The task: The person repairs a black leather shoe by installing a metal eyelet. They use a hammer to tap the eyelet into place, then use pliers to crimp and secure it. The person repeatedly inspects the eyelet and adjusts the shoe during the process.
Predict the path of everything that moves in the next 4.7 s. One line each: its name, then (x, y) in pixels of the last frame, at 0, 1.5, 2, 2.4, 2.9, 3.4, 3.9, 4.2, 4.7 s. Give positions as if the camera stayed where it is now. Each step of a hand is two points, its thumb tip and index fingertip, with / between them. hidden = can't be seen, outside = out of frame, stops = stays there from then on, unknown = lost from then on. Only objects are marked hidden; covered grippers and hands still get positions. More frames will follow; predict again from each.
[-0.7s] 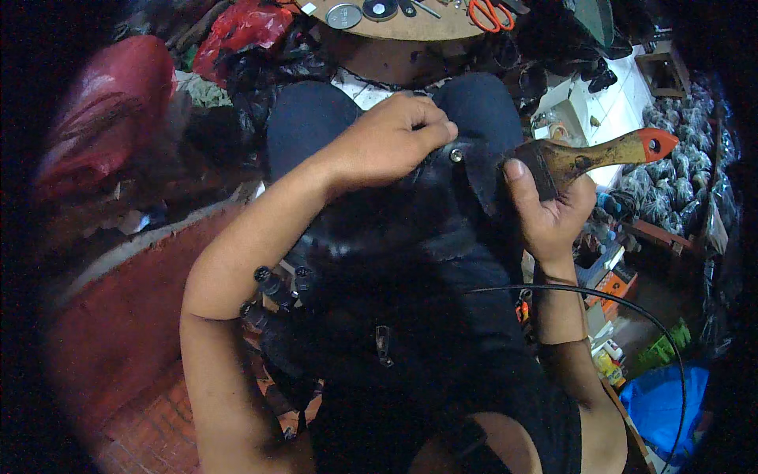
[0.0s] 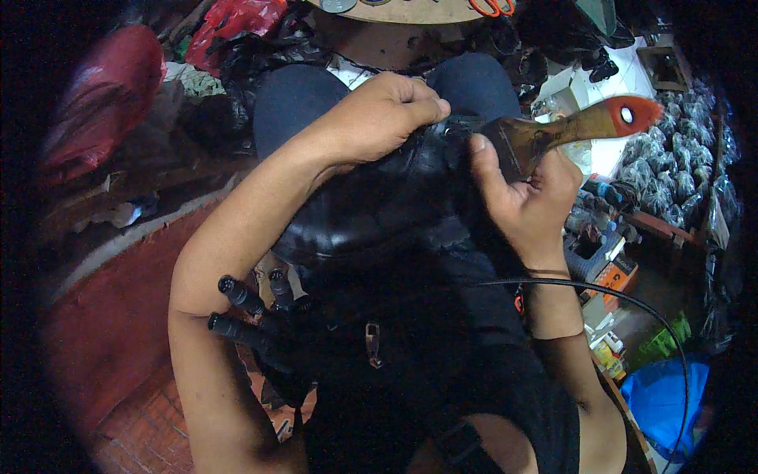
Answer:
wooden brush with orange-tipped handle: (551, 134) (518, 111) (593, 55) outside outside outside stops
black leather shoe: (379, 201) (375, 192) (385, 182) (387, 186) (388, 185) (384, 189) (382, 188) (388, 189) (388, 202)
small black leather tab with metal snap: outside outside outside outside outside outside outside (570, 84) (519, 167)
left hand: (449, 110)/(441, 126) (437, 103)/(439, 117) (439, 111)/(431, 130) (436, 116)/(424, 129) (437, 118)/(428, 129) (437, 119)/(429, 130) (439, 114)/(427, 124) stops
right hand: (472, 141)/(497, 138) (457, 130)/(479, 116) (535, 54)/(541, 50) outside outside (407, 5)/outside outside (581, 88)/(563, 75) (534, 154)/(515, 131)

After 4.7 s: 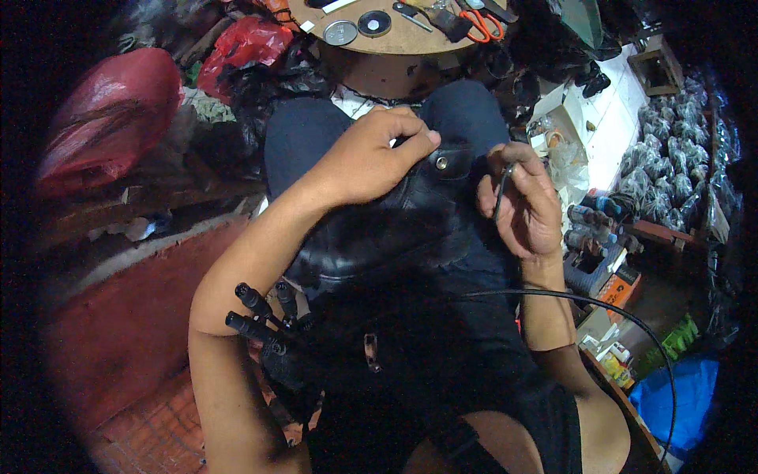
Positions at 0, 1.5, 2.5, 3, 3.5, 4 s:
small black leather tab with metal snap: (503, 181) (408, 12) (391, 26) (405, 14) (484, 154) (439, 159)
right hand: (521, 170)/(502, 150) (416, 17)/(413, 15) (393, 30)/(387, 22) (423, 17)/(420, 23) (487, 166)/(494, 142) (450, 190)/(447, 166)

